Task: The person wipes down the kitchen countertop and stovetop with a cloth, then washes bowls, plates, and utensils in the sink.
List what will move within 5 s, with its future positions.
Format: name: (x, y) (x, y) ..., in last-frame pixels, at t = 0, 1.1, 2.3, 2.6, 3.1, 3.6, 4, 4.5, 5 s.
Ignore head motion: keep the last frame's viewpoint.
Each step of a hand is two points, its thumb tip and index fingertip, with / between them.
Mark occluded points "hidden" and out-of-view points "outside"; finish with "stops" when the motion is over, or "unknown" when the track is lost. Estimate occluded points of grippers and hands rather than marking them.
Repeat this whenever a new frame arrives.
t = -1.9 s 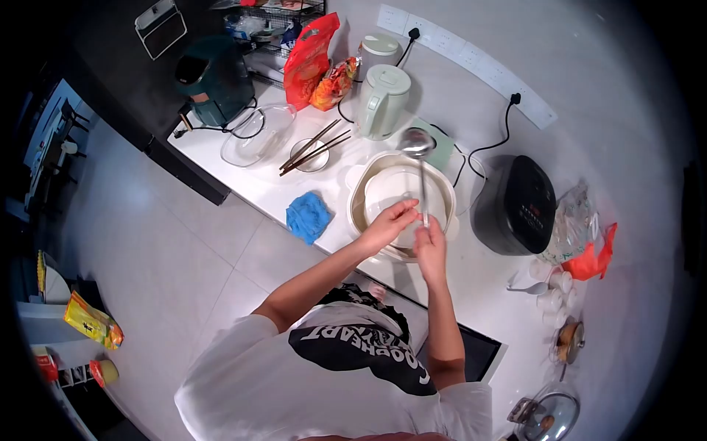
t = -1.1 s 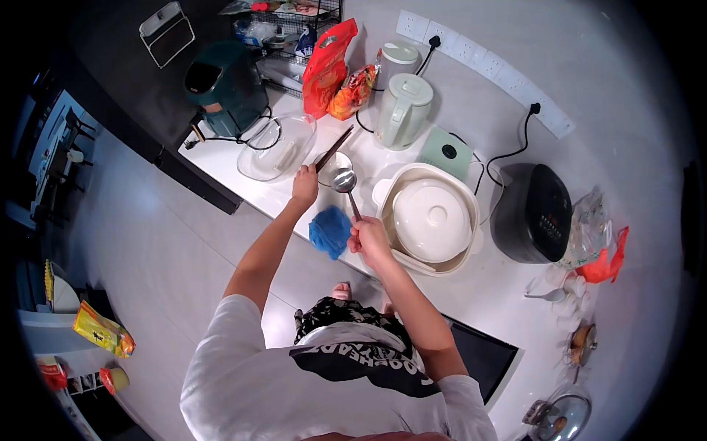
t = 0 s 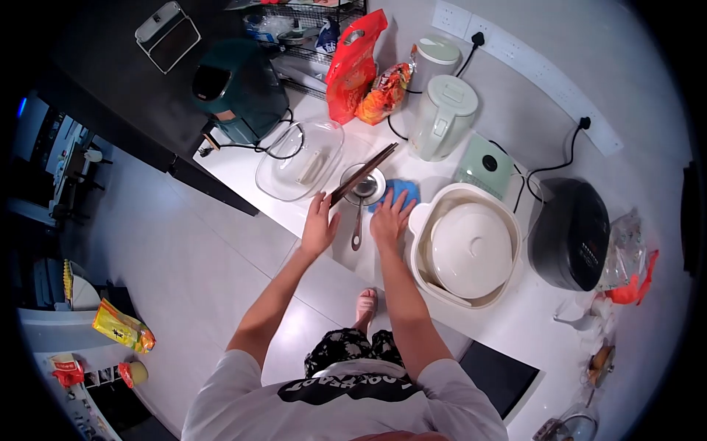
bunch of dark chopsticks: (362, 173) (368, 186) stops
blue cleaning cloth: (395, 195) (496, 311) (497, 314) (497, 314) (497, 314) (497, 314) (497, 314) (497, 314) (502, 310)
clear glass lid with white handle: (300, 159) (343, 196) (483, 263) (479, 264) (479, 263) (479, 249) (481, 244) (470, 228) (473, 226)
cream square pot with white casserole inside: (465, 246) (465, 246) (465, 246) (465, 246) (465, 246) (469, 251) (468, 245) (458, 229) (470, 235)
left hand: (338, 214)/(328, 195) (291, 263)/(280, 227) (411, 297)/(415, 290) (408, 283)/(410, 276) (403, 253)/(405, 248) (415, 217)/(419, 223) (414, 207)/(418, 209) (392, 187)/(397, 189) (466, 214)/(459, 199)
right hand: (379, 206)/(391, 192) (495, 323)/(500, 310) (481, 241)/(488, 230) (477, 246)/(484, 235) (472, 245)/(482, 235) (519, 270)/(519, 263) (515, 269)/(517, 262) (512, 253)/(514, 250) (491, 320)/(498, 308)

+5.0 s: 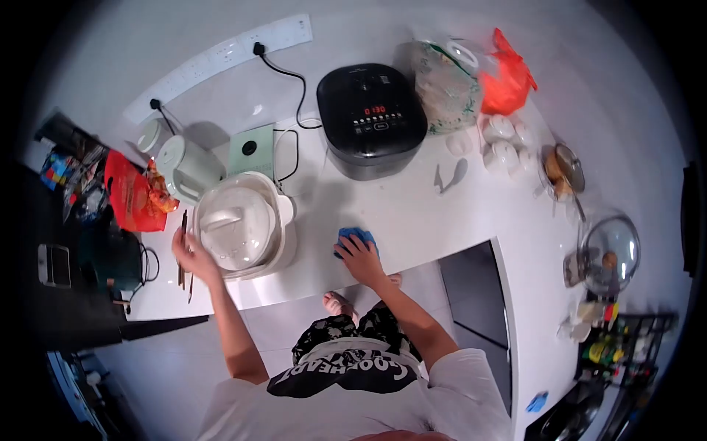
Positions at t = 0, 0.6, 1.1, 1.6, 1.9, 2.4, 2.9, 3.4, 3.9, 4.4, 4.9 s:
blue cleaning cloth: (355, 241) (465, 216) (466, 214) (471, 202) (473, 188) (472, 184) (452, 175) (386, 189) (381, 191) (349, 193) (372, 275)
black power plug with cord: (258, 49) (257, 50) (245, 57) (295, 153) (330, 215) stops
white rice paddle: (450, 172) (450, 172) (450, 172) (450, 172) (450, 172) (444, 134) (445, 128) stops
left hand: (188, 235)/(180, 231) (282, 53)/(259, 49) (264, 46)/(249, 51) (325, 122)/(306, 111) (451, 190)/(439, 167) (446, 144)/(441, 153) (433, 184)/(430, 177) (365, 210)/(367, 207) (356, 237)/(357, 233) (381, 278)/(395, 275) (370, 278)/(381, 277)
right hand: (346, 259)/(339, 246) (469, 228)/(463, 218) (468, 225)/(462, 215) (471, 211)/(468, 198) (475, 192)/(479, 180) (474, 188)/(477, 176) (453, 182)/(450, 167) (391, 191)/(379, 184) (388, 188)/(380, 177) (356, 195)/(343, 193) (378, 283)/(370, 284)

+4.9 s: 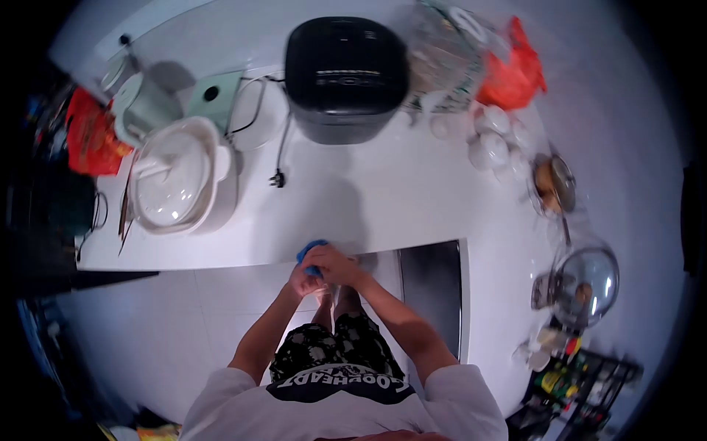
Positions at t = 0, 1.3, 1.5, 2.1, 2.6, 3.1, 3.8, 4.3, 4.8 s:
blue cleaning cloth: (313, 255) (538, 261) (514, 287) (494, 387) (509, 388) (508, 388) (509, 387) (590, 422) (604, 414)
clear seasoning jar with white lid: (532, 357) (532, 357) (532, 357) (532, 357) (533, 361) (539, 381) (620, 418) (620, 403) (619, 406)
left hand: (313, 257)/(325, 258) (335, 254)/(343, 259) (372, 256)/(378, 264) (512, 322)/(505, 329) (533, 358)/(527, 352) (539, 376)/(534, 377) unknown
right hand: (317, 265)/(306, 265) (531, 261)/(537, 255) (501, 294)/(509, 282) (485, 388)/(495, 383) (505, 390)/(513, 385) (502, 390)/(512, 385) (502, 390)/(511, 385) (588, 425)/(594, 423) (603, 416)/(609, 414)

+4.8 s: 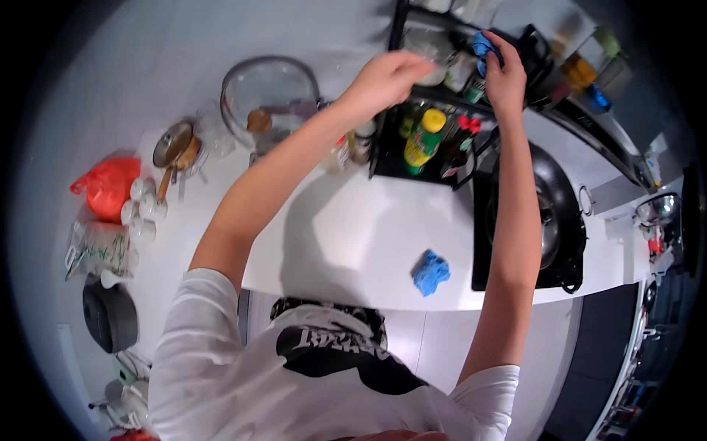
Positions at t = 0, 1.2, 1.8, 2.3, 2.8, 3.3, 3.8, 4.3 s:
blue cleaning cloth: (484, 50) (384, 272) (486, 304) (539, 299) (573, 293) (573, 283) (581, 260) (580, 217)
crumpled light blue cloth: (431, 272) (434, 272) (424, 224) (424, 224) (424, 224) hidden hidden hidden
left hand: (428, 70)/(431, 72) (427, 281)/(421, 264) (482, 287)/(479, 288) (535, 300)/(532, 297) (568, 295)/(566, 292) (565, 261)/(562, 260) (550, 211)/(545, 206) (546, 207)/(544, 207)
right hand: (490, 53)/(486, 34) (380, 293)/(379, 279) (482, 317)/(482, 305) (533, 307)/(537, 297) (571, 300)/(571, 293) (571, 291)/(570, 284) (580, 264)/(580, 255) (581, 229)/(580, 218)

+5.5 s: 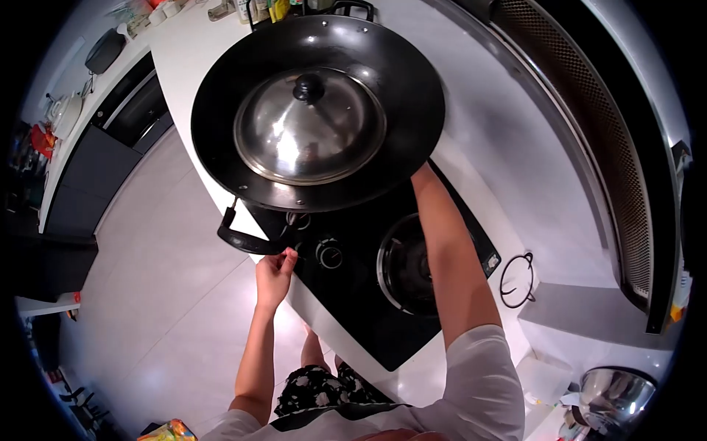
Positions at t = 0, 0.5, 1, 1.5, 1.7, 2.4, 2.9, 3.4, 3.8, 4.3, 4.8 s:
blue cleaning cloth: hidden (368, 204) (393, 190) (414, 186) (377, 206) (422, 189) (492, 210) (434, 140) (462, 178) (492, 228) (466, 171)
thin green vegetable scrap: hidden (273, 261) (288, 258) (272, 283) (277, 281) (344, 227) (349, 221) (365, 208) (373, 200) (384, 197) (376, 203)
left hand: (294, 253)/(294, 257) (267, 251)/(272, 257) (281, 247)/(284, 251) (267, 272)/(270, 277) (272, 269)/(274, 273) (340, 218)/(340, 221) (343, 214)/(343, 218) (352, 202)/(351, 211) (359, 196)/(356, 201) (369, 191)/(367, 199) (361, 198)/(359, 207)
right hand: (386, 141)/(385, 126) (350, 213)/(339, 196) (359, 170)/(364, 152) (386, 170)/(401, 152) (361, 208)/(375, 191) (408, 182)/(413, 177) (499, 222)/(495, 204) (442, 138)/(432, 129) (406, 116)/(396, 109) (503, 239)/(492, 231) (474, 180)/(465, 168)

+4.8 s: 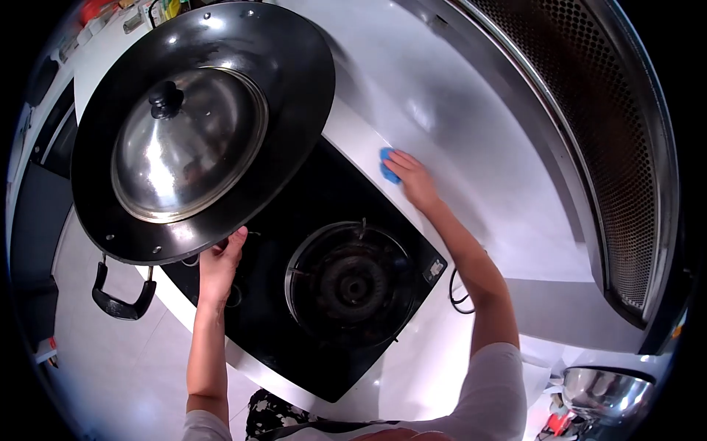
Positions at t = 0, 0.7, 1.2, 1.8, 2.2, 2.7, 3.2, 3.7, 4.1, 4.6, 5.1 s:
blue cleaning cloth: (390, 164) (410, 150) (441, 51) (449, 187) (535, 160) (471, 212) (424, 278) (415, 306) (309, 362) (268, 232) (147, 217)
thin green vegetable scrap: (253, 233) (250, 233) (249, 240) (252, 247) (258, 249) (257, 270) (249, 311) (244, 348) (217, 359) (194, 352) (167, 331)
left hand: (241, 226)/(241, 237) (238, 226)/(236, 238) (238, 230)/(238, 241) (241, 240)/(242, 249) (247, 239)/(248, 247) (247, 260)/(247, 266) (237, 300)/(235, 302) (235, 338)/(230, 335) (207, 350)/(209, 339) (183, 343)/(187, 335) (161, 324)/(163, 318)
right hand: (402, 174)/(388, 161) (393, 158)/(386, 139) (430, 50)/(427, 27) (435, 197)/(428, 178) (536, 172)/(544, 153) (453, 220)/(446, 202) (431, 288)/(425, 271) (411, 324)/(410, 303) (300, 368)/(288, 352) (253, 224)/(249, 217) (155, 210)/(140, 206)

